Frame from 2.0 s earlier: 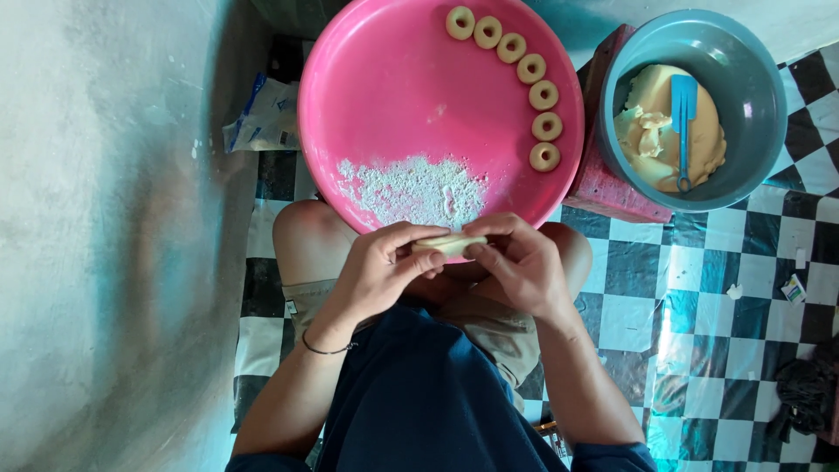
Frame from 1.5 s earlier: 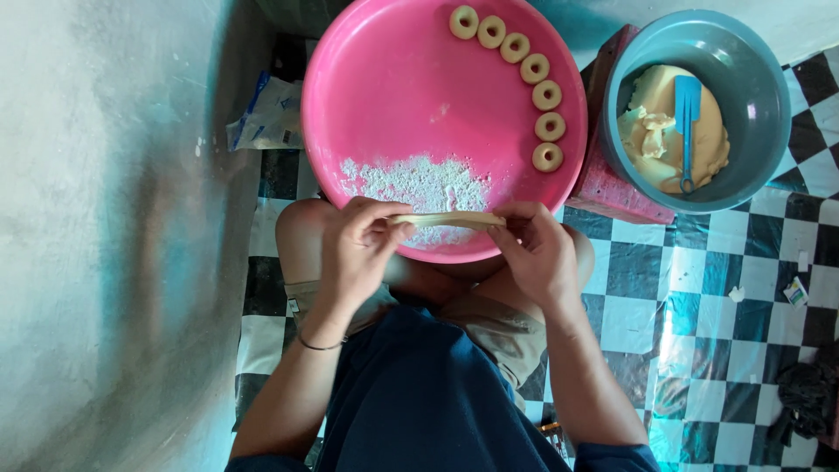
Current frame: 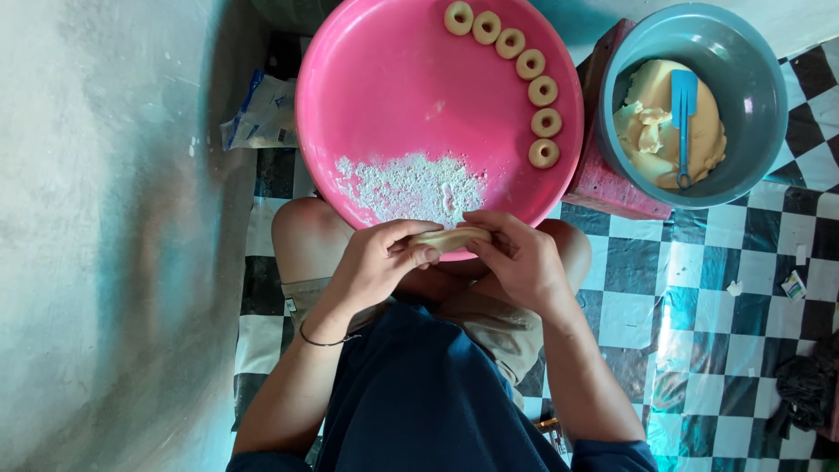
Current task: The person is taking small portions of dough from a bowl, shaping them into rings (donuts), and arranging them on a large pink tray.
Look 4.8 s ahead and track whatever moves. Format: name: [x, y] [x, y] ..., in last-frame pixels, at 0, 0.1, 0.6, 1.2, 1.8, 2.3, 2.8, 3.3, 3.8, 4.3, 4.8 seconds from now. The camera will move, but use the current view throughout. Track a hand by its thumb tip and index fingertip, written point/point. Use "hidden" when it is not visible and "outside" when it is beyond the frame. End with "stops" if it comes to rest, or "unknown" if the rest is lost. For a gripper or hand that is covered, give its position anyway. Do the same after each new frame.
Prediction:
small piece of pale dough: [450, 239] [443, 241] [446, 206] [434, 242] [438, 243] [436, 224] [447, 245] [445, 240] [446, 223] [442, 227] hidden
left hand: [435, 252]/[435, 235] [422, 240]/[423, 222] [443, 235]/[428, 208] [454, 251]/[444, 224] [413, 246]/[424, 227] [439, 244]/[429, 206] [457, 260]/[443, 227] [442, 249]/[436, 228] [418, 226]/[419, 208] [435, 229]/[437, 209] [420, 201]/[454, 196]
right hand: [469, 253]/[465, 223] [473, 258]/[470, 235] [457, 240]/[471, 218] [456, 258]/[449, 236] [470, 256]/[468, 231] [456, 247]/[452, 234] [455, 260]/[456, 234] [463, 250]/[461, 226] [481, 228]/[484, 211] [462, 230]/[465, 190] [408, 238]/[420, 177]

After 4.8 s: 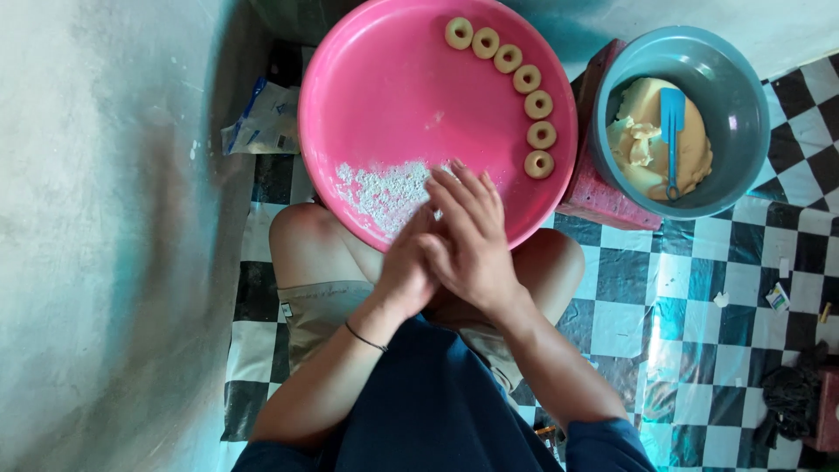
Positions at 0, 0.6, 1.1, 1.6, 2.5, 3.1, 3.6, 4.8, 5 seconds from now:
small piece of pale dough: hidden hidden hidden [421, 253] [422, 258] [423, 261] hidden [349, 262] [353, 260]
left hand: [423, 205]/[456, 201] [347, 195]/[421, 160] [395, 213]/[450, 189] [360, 195]/[427, 161] [407, 203]/[466, 183] [368, 205]/[434, 170] [337, 196]/[406, 156] [335, 221]/[353, 218] [346, 221]/[357, 217]
right hand: [413, 240]/[425, 182] [383, 290]/[374, 240] [377, 270]/[371, 227] [392, 263]/[412, 192] [391, 267]/[418, 170] [391, 278]/[395, 208] [390, 292]/[385, 250] [435, 121]/[458, 95] [403, 182]/[401, 160]

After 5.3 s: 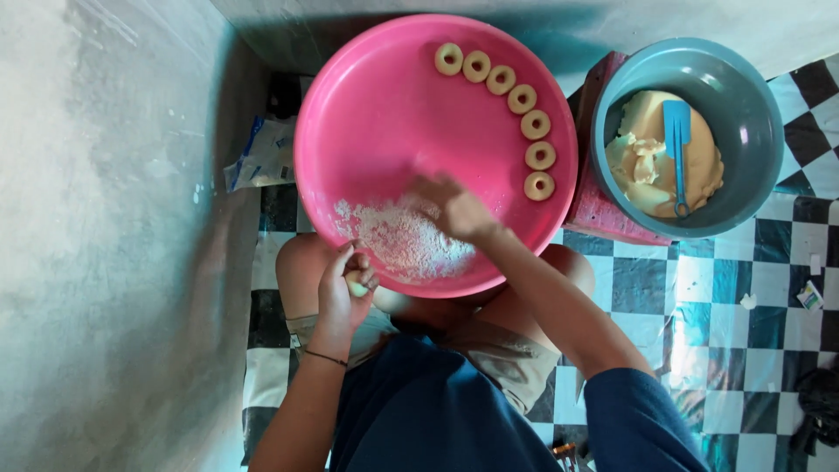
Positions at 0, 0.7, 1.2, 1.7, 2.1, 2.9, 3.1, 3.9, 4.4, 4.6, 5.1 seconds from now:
small piece of pale dough: [357, 283] [363, 273] [382, 278] [405, 283] [427, 289] hidden hidden [423, 287] [424, 300] [418, 301] [450, 285]
left hand: [347, 246]/[357, 240] [354, 233]/[362, 226] [412, 224]/[465, 202] [357, 230]/[419, 194] [382, 232]/[437, 208] [358, 231]/[422, 199] [403, 234]/[475, 218] [379, 225]/[442, 202] [374, 237]/[445, 203] [367, 239]/[437, 199] [442, 291]/[449, 254]
right hand: [397, 207]/[396, 176] [462, 214]/[466, 193] [394, 318]/[390, 244] [384, 340]/[370, 284] [402, 313]/[410, 242] [384, 330]/[384, 278] [385, 326]/[398, 261] [441, 316]/[452, 264] [425, 343]/[416, 298] [426, 336]/[410, 298] [448, 289]/[451, 265]

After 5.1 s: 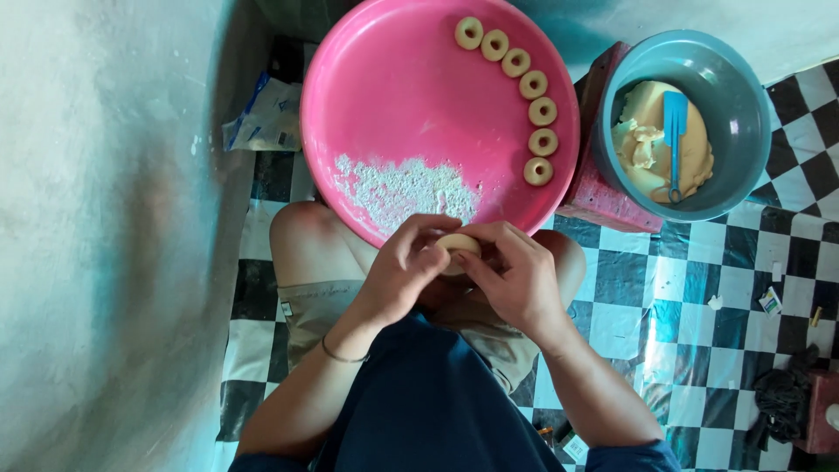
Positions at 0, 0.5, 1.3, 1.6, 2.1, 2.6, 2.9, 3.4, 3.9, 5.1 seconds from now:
small piece of pale dough: [456, 252] [454, 242] [447, 254] [449, 248] [449, 247] [451, 254] [449, 256] [445, 254] [450, 252] [524, 260]
left hand: [449, 255]/[456, 222] [448, 244]/[444, 219] [458, 253]/[445, 237] [457, 261]/[448, 221] [453, 252]/[448, 214] [453, 255]/[453, 216] [449, 254]/[442, 235] [444, 246]/[440, 210] [446, 250]/[446, 226] [526, 254]/[521, 244]
right hand: [453, 256]/[459, 232] [465, 242]/[476, 204] [460, 243]/[453, 229] [462, 241]/[457, 222] [456, 257]/[454, 236] [454, 257]/[456, 242] [454, 255]/[451, 238] [454, 250]/[453, 239] [465, 246]/[461, 233] [543, 250]/[535, 229]

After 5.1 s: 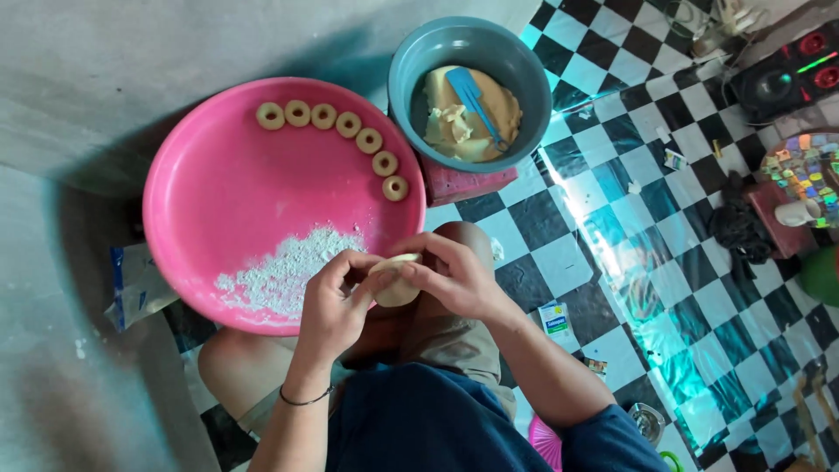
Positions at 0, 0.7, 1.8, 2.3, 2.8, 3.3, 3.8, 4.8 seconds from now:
small piece of pale dough: [395, 281] [341, 291] [325, 293] [327, 304] [335, 316] [334, 313] [336, 302] [338, 299]
left hand: [393, 274]/[387, 268] [335, 305]/[308, 263] [308, 300]/[321, 293] [312, 300]/[310, 288] [317, 311]/[317, 292] [318, 311]/[315, 294] [332, 308]/[327, 289] [333, 307]/[318, 294]
right hand: [399, 266]/[390, 250] [348, 288]/[343, 267] [344, 290]/[338, 276] [342, 303]/[332, 272] [352, 313]/[341, 300] [351, 306]/[340, 289] [352, 300]/[335, 277] [361, 296]/[345, 280]

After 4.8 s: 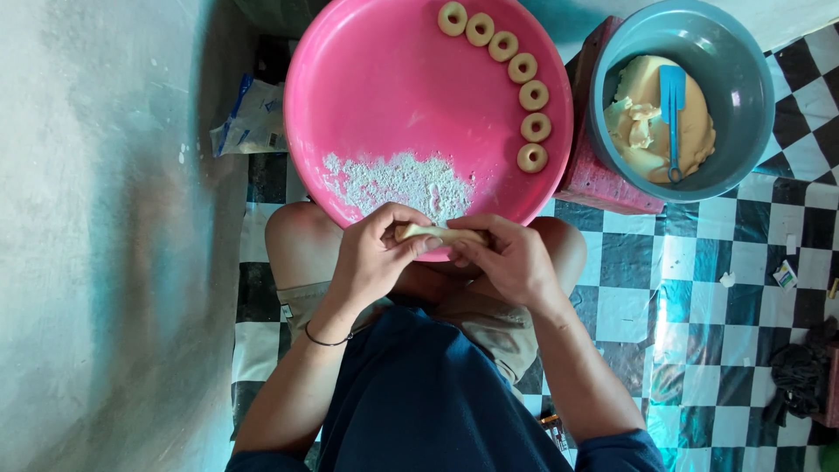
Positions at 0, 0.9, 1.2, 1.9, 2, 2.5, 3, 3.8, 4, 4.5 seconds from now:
small piece of pale dough: [440, 236] [454, 206] [442, 234] [449, 238] [447, 251] [455, 230] [449, 241] [442, 237] [464, 232] [476, 224]
left hand: [435, 241]/[425, 222] [403, 225]/[407, 212] [441, 238]/[436, 212] [442, 245]/[437, 227] [431, 249]/[432, 229] [433, 234]/[444, 214] [439, 234]/[445, 220] [422, 226]/[426, 208] [435, 248]/[437, 231] [458, 220]/[466, 214]
right hand: [461, 245]/[453, 222] [492, 211]/[496, 196] [443, 248]/[456, 209] [470, 247]/[472, 232] [465, 274]/[466, 256] [472, 238]/[478, 218] [453, 252]/[458, 230] [463, 267]/[462, 247] [481, 239]/[492, 205] [495, 258]/[501, 236]

